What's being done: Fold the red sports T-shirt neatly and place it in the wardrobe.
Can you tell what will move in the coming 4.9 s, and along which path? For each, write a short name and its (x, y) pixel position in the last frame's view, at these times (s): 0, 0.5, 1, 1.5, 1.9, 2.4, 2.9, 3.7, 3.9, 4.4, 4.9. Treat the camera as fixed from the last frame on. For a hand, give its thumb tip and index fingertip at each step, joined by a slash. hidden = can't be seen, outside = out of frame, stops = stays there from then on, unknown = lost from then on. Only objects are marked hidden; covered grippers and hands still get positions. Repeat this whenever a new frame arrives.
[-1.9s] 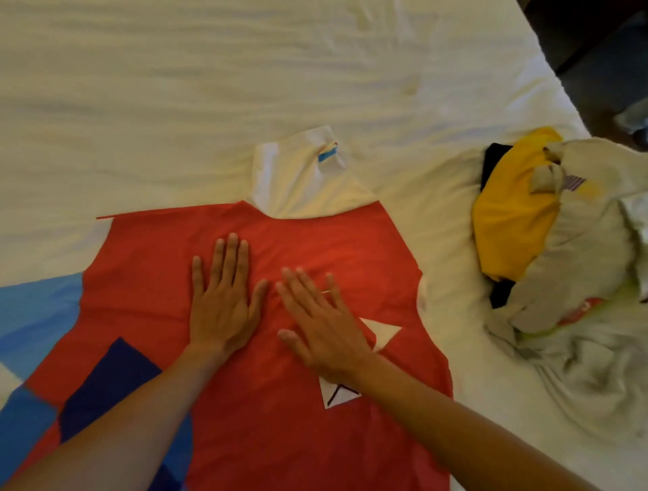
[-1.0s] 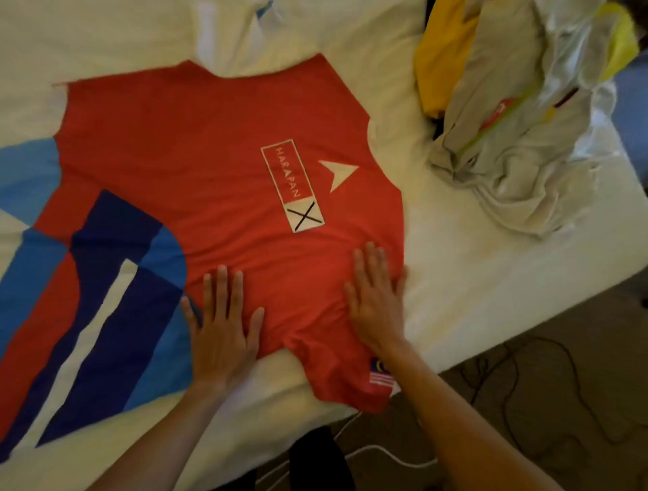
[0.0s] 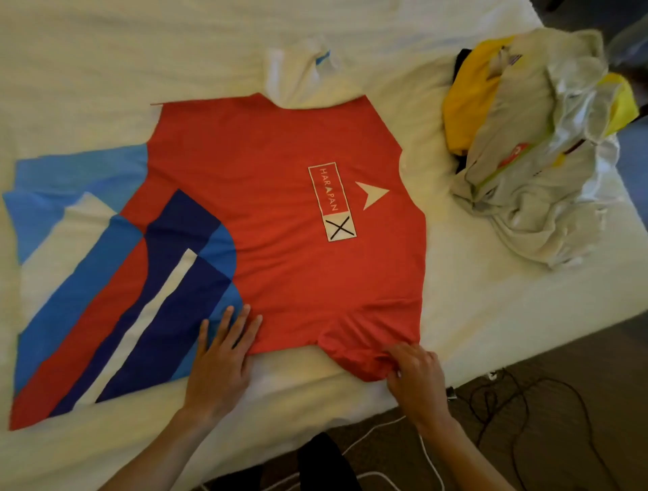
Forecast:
red sports T-shirt: (228, 238) (222, 213) (223, 207) (245, 203) (244, 199) (235, 202) (228, 207) (236, 202) (236, 199) (226, 203) (225, 201)
left hand: (249, 349)/(256, 316) (239, 260)/(240, 259) (250, 254)/(249, 252) (117, 335)/(122, 305) (23, 297)/(21, 296) (23, 295)/(26, 317) (3, 305)/outside (309, 256)/(302, 254) (303, 236)/(294, 232) (295, 205)/(283, 204) (284, 185)/(289, 172)
right hand: (394, 375)/(384, 359) (372, 187)/(367, 149) (415, 236)/(412, 233) (256, 265)/(244, 238) (247, 242)/(251, 239) (249, 308)/(235, 273) (257, 315)/(234, 273) (416, 242)/(430, 234) (391, 235)/(401, 221) (365, 201)/(378, 184) (344, 160)/(344, 153)

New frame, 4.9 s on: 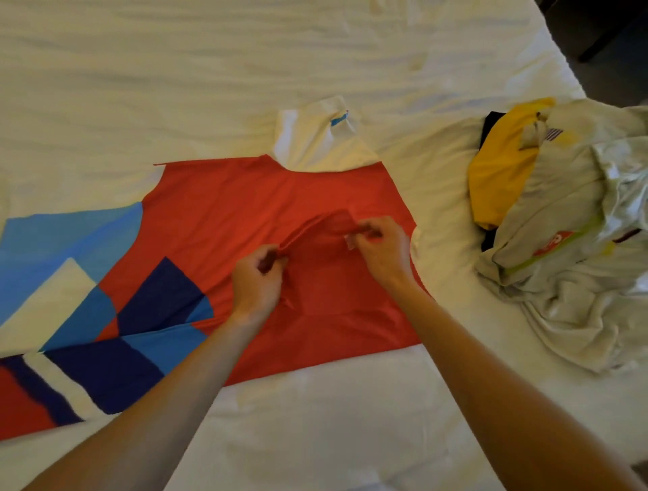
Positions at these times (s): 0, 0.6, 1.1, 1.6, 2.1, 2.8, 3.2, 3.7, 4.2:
red sports T-shirt: (218, 275) (216, 274) (211, 271) (219, 266) (215, 263) (221, 292) (225, 294) (216, 296) (207, 297)
left hand: (284, 261)/(289, 249) (275, 322)/(284, 286) (179, 225)/(178, 208) (188, 188)/(197, 157) (172, 180)/(175, 174) (192, 262)/(192, 260) (138, 273)/(147, 259) (14, 252)/(27, 243) outside
right hand: (352, 237)/(353, 229) (346, 338)/(335, 298) (292, 232)/(292, 196) (301, 127)/(270, 94) (317, 150)/(320, 134) (337, 290)/(342, 266) (256, 284)/(258, 257) (211, 262)/(204, 251) (221, 260)/(213, 258)

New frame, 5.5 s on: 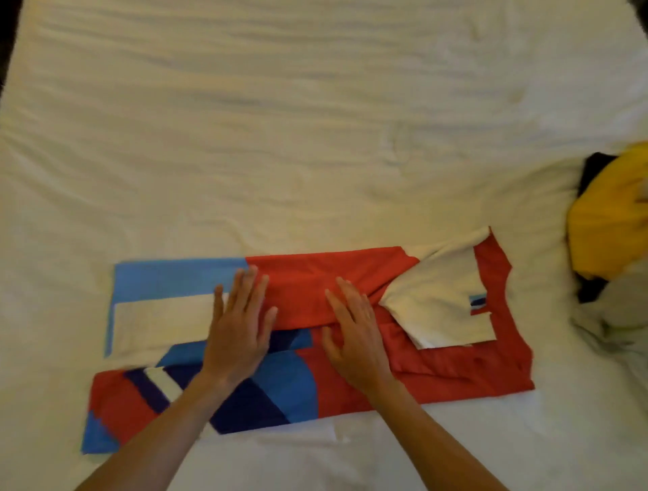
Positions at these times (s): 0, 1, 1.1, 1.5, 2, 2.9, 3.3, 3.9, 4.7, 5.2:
red sports T-shirt: (309, 334) (334, 332) (335, 332) (340, 333) (334, 328) (331, 331) (329, 332) (326, 333) (377, 337) (381, 336)
left hand: (273, 309)/(264, 278) (417, 339)/(401, 335) (418, 341)/(398, 334) (471, 358)/(451, 327) (416, 302)/(416, 312) (393, 304)/(396, 314) (369, 297)/(358, 265) (144, 277)/(150, 250) (278, 276)/(276, 268) (249, 277)/(261, 254)
right hand: (329, 326)/(330, 288) (482, 352)/(485, 344) (495, 349)/(501, 345) (483, 306)/(489, 288) (471, 291)/(462, 261) (432, 308)/(440, 276) (392, 315)/(399, 284) (127, 454)/(127, 393) (308, 389)/(320, 377) (238, 436)/(266, 411)

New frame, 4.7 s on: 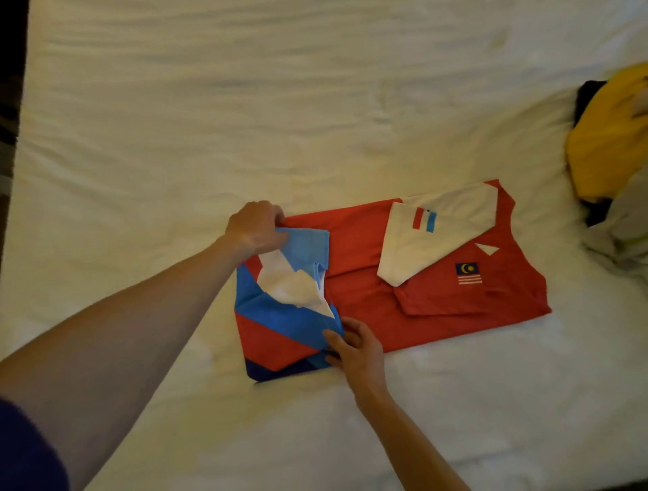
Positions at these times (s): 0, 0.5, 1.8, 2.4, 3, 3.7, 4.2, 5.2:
red sports T-shirt: (385, 278) (389, 278) (338, 357) (347, 338) (351, 354) (378, 285) (389, 287) (635, 203)
left hand: (285, 234)/(282, 228) (258, 241)/(267, 220) (253, 383)/(248, 385) (237, 478)/(266, 405) (247, 373)/(243, 367) (345, 207)/(335, 206) (421, 259)/(442, 226) (556, 126)/(559, 121)
right hand: (326, 332)/(336, 323) (265, 376)/(288, 354) (357, 443)/(364, 433) outside/(318, 489) (390, 474)/(383, 466) (468, 267)/(472, 265) (414, 323)/(422, 329) outside

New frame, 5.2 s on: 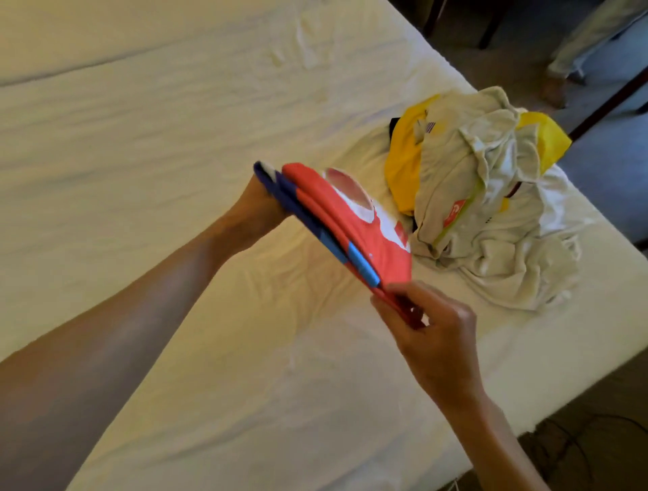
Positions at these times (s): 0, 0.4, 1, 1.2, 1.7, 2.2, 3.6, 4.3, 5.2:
red sports T-shirt: (346, 231) (288, 356) (246, 405) (247, 405) (245, 403) (244, 396) (244, 395) (244, 399) (47, 314)
left hand: (293, 180)/(301, 174) (197, 351)/(215, 339) (169, 414)/(163, 424) (161, 393)/(159, 404) (161, 390)/(161, 393) (141, 388)/(158, 408) (141, 361)/(142, 364) (163, 395)/(165, 413) outside
right hand: (374, 295)/(382, 295) (260, 453)/(265, 456) (304, 365)/(320, 348) (296, 336)/(306, 332) (293, 325)/(300, 338) (293, 317)/(300, 316) (291, 300)/(292, 294) (285, 353)/(314, 341) (172, 196)/(180, 186)

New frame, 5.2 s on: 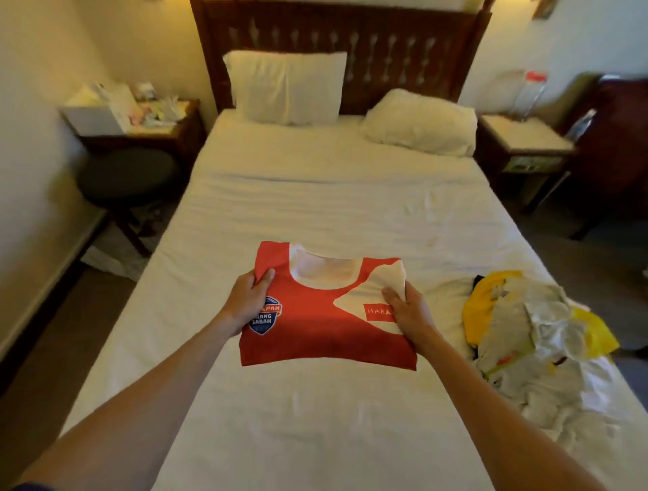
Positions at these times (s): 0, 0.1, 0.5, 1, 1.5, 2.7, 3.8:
red sports T-shirt: (328, 309) (327, 262) outside hidden hidden hidden hidden
left hand: (273, 270)/(280, 279) (261, 218)/(269, 230) outside unknown
right hand: (387, 286)/(385, 282) (399, 234)/(394, 228) outside unknown

